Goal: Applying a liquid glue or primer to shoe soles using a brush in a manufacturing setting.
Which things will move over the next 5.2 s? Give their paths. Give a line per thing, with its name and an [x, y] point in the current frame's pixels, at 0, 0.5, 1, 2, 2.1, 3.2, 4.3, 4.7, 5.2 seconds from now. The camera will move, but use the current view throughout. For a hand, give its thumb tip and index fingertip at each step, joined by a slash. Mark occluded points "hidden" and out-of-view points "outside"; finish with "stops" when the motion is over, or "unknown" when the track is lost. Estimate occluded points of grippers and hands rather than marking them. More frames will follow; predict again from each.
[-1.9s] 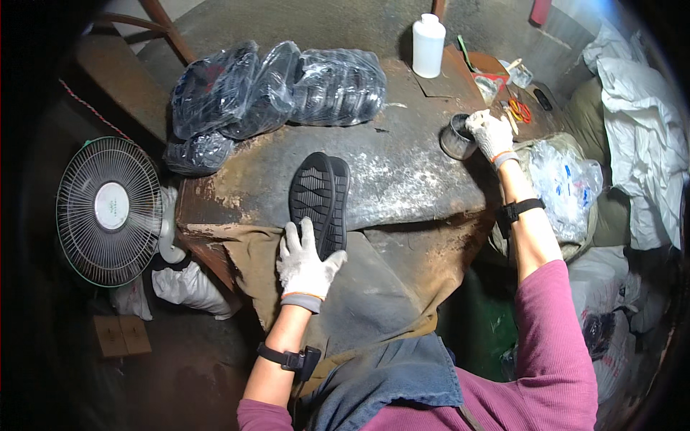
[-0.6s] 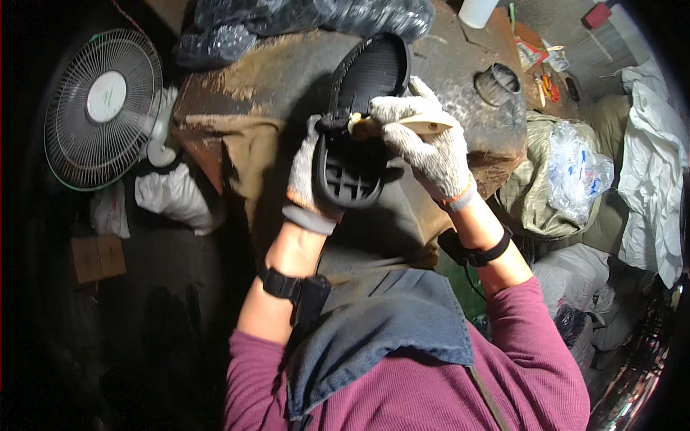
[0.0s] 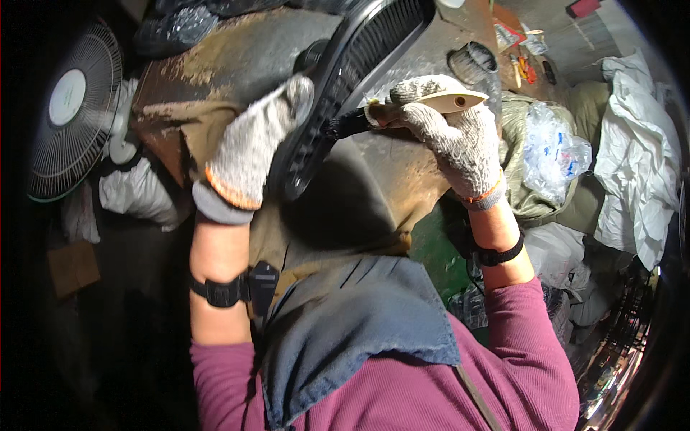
black rubber shoe sole: [343, 92] [357, 122] [341, 122] [275, 109] [269, 107] hidden hidden hidden hidden
black rubber shoe sole: [312, 57] [312, 57] [312, 57] [312, 57] [312, 57] [312, 57] [374, 55] [339, 44] [359, 28]
wooden-handled glue brush: [404, 111] [441, 62] [418, 29] [359, 189] [342, 163] [303, 65] [487, 61] [476, 63] [497, 28]
left hand: [310, 124]/[304, 82] [306, 109]/[352, 121] [292, 104]/[359, 110] [219, 100]/[293, 87] [224, 97]/[280, 87] [162, 402]/[147, 382] [322, 107]/[321, 54] [304, 107]/[298, 73] [298, 64]/[335, 71]
right hand: [404, 110]/[403, 98] [430, 60]/[430, 52] [404, 32]/[406, 21] [355, 198]/[346, 184] [334, 180]/[328, 163] [333, 55]/[313, 47] [482, 55]/[483, 58] [479, 66]/[474, 61] [511, 38]/[503, 33]

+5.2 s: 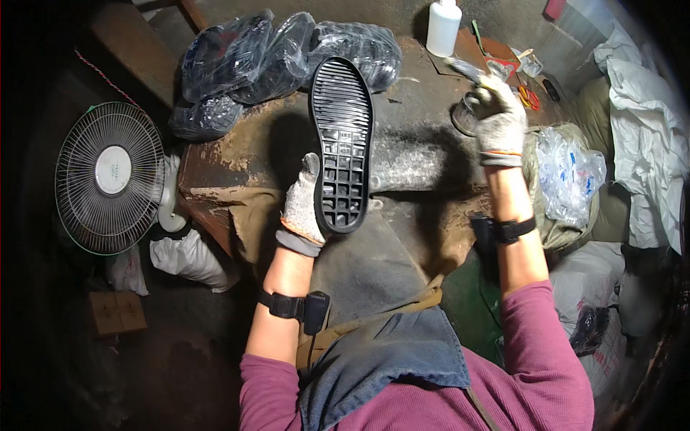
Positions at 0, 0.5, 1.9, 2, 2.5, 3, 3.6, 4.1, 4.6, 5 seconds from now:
black rubber shoe sole: [342, 145] [359, 192] [376, 204] [373, 204] [359, 204] [357, 205] [290, 183] [333, 187] [332, 195] [343, 216]
wooden-handled glue brush: [477, 77] [400, 130] [406, 120] [393, 124] [385, 173] [374, 191] [379, 248] [365, 190] [365, 249] [376, 161]
left hand: [314, 158]/[347, 156] [315, 186]/[372, 189] [334, 195]/[385, 199] [333, 194]/[383, 195] [322, 199]/[370, 194] [317, 208]/[366, 200] [248, 204]/[298, 173] [314, 214]/[321, 199] [318, 224]/[325, 211] [309, 235]/[347, 231]
right hand: [490, 82]/[483, 79] [397, 134]/[390, 121] [396, 126]/[392, 117] [389, 131]/[382, 120] [386, 170]/[380, 159] [372, 202]/[367, 192] [375, 258]/[371, 251] [363, 203]/[359, 195] [364, 249]/[360, 240] [369, 162]/[370, 155]

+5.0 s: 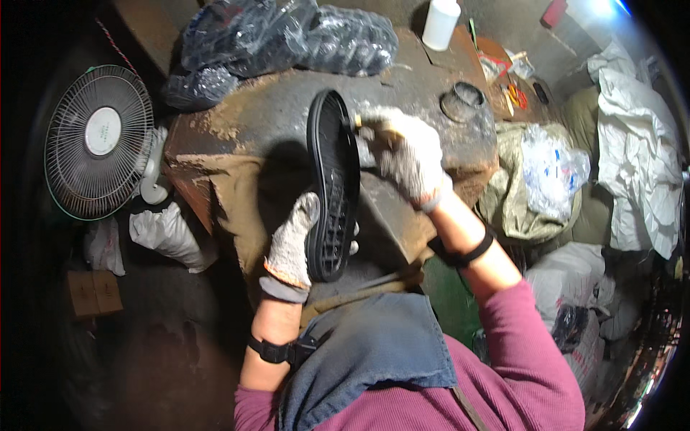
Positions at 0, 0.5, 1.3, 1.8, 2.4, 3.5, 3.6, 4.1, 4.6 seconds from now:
black rubber shoe sole: [333, 185] [329, 201] [328, 208] [296, 193] [292, 166] hidden hidden hidden hidden
wooden-handled glue brush: [374, 127] [380, 108] [355, 131] [318, 250] [338, 200] hidden hidden [323, 108] [486, 27]
left hand: [300, 196]/[337, 197] [288, 198]/[340, 190] [287, 203]/[342, 201] [274, 214]/[305, 192] [281, 223]/[283, 217] [214, 332]/[212, 313] [229, 285]/[226, 271] [250, 260]/[249, 251] [331, 117]/[335, 104]
right hand: [367, 128]/[369, 121] [366, 110]/[367, 97] [350, 139]/[344, 131] [317, 259]/[307, 252] [344, 209]/[327, 189] [193, 213]/[184, 205] [189, 197]/[181, 190] [307, 92]/[293, 82] [482, 23]/[477, 14]

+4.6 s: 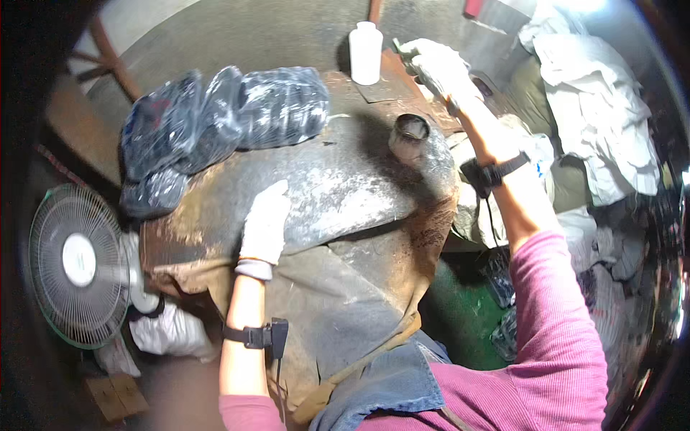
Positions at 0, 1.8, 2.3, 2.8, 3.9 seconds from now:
white plastic bottle: [365, 54] [337, 151] [180, 331] [81, 244] [288, 14]
left hand: [289, 206]/[289, 190] [260, 224]/[296, 223] [193, 391]/[192, 375] outside/[129, 404] [144, 348]/[147, 313]

